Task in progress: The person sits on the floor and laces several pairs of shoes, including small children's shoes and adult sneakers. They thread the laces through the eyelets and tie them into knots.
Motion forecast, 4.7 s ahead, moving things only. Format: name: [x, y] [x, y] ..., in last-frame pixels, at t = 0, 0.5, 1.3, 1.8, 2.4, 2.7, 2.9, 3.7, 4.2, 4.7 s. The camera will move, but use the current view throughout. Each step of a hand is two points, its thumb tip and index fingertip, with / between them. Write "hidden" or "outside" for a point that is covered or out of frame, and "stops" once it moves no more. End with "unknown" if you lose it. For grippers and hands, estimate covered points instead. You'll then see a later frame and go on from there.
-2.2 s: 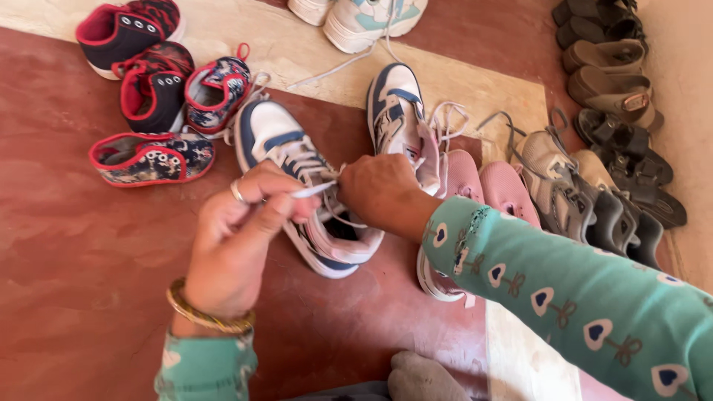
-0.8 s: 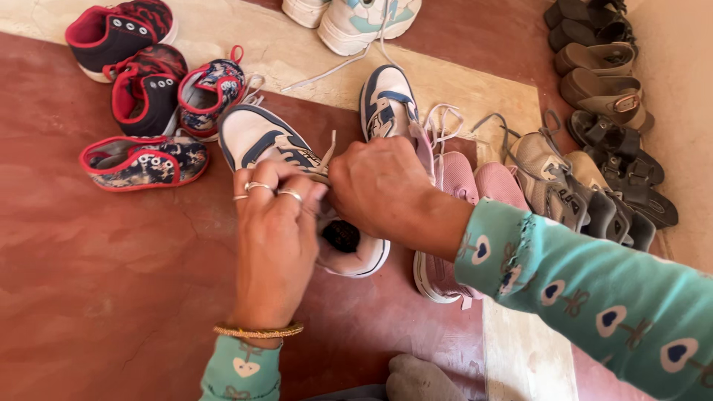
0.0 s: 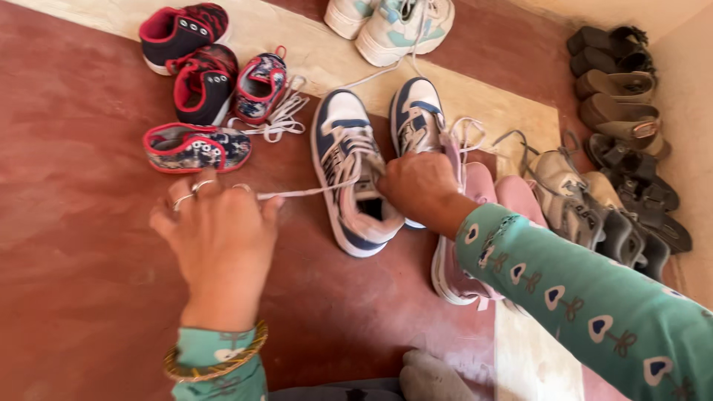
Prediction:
white and blue sneaker: [354, 173] [327, 201] [328, 202] [324, 207] [325, 210] [335, 210] [360, 204] [328, 192] [316, 208] [307, 196]
white shoelace: [332, 182] [328, 185] [330, 207] [325, 186] [321, 202] [325, 210] [332, 208] [318, 224] [311, 228] [321, 217]
left hand: [277, 200]/[251, 194] [331, 207]/[315, 191] [318, 206]/[313, 197] [305, 204]/[299, 201] [310, 222]/[305, 192] [305, 215]/[299, 194] [312, 213]/[304, 191] [297, 201]/[291, 198] [264, 191]/[261, 184] [305, 199]/[301, 177]
right hand: [392, 193]/[397, 196] [347, 203]/[353, 182] [347, 190]/[326, 164] [360, 197]/[350, 186] [327, 188]/[323, 182] [332, 210]/[329, 215] [340, 209]/[349, 216] [312, 206]/[346, 199] [322, 337]/[329, 329] [331, 218]/[323, 186]

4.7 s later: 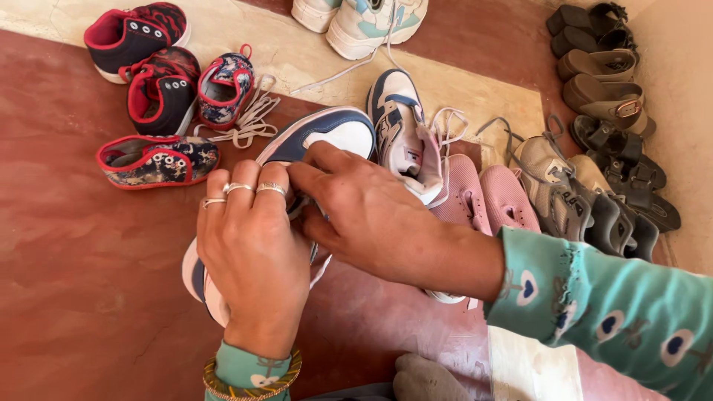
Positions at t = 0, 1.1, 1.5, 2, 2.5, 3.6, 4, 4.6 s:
white and blue sneaker: [287, 195] [274, 188] [308, 207] [362, 199] [283, 96] [290, 206] [283, 212] [292, 214]
white shoelace: [303, 217] [300, 194] [342, 228] [309, 248] [261, 92] [314, 199] stops
left hand: [286, 198]/[279, 176] [251, 196]/[248, 191] [304, 206]/[300, 187] [313, 197]/[293, 201] [256, 135]/[238, 151] [297, 211]/[290, 188] [295, 213]/[284, 201] [310, 225]/[287, 199]
right hand: [314, 218]/[303, 184] [357, 179]/[330, 146] [343, 205]/[338, 189] [322, 137]/[318, 166] [334, 161]/[333, 136] [341, 229]/[327, 198] [343, 227]/[333, 200] [326, 224]/[332, 205]

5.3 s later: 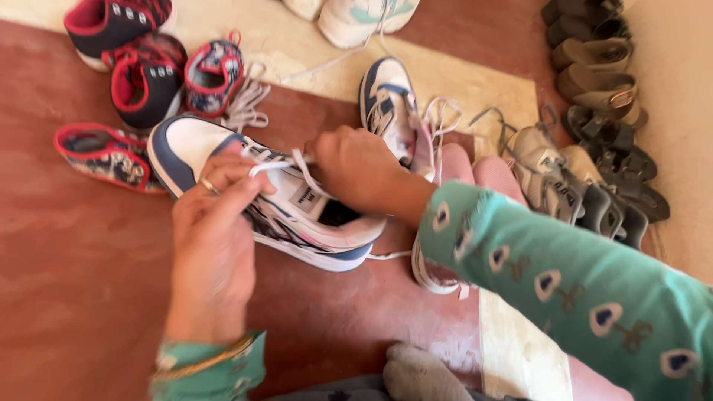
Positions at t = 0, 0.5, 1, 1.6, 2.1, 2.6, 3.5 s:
white and blue sneaker: [271, 195] [289, 212] [291, 159] [264, 179] [298, 185] [313, 178] [300, 184]
white shoelace: [278, 166] [296, 198] [301, 184] [290, 212] [321, 181] [328, 215] [297, 170]
left hand: [262, 186]/[265, 194] [306, 216]/[295, 213] [314, 208]/[304, 211] [270, 274]/[272, 287] [328, 198]/[320, 195] [335, 258]/[318, 238] [311, 193]/[308, 184]
right hand: [321, 172]/[326, 162] [336, 205]/[339, 195] [355, 181]/[359, 165] [338, 180]/[347, 172] [354, 201]/[361, 190] [366, 179]/[372, 173] [349, 198]/[350, 179]

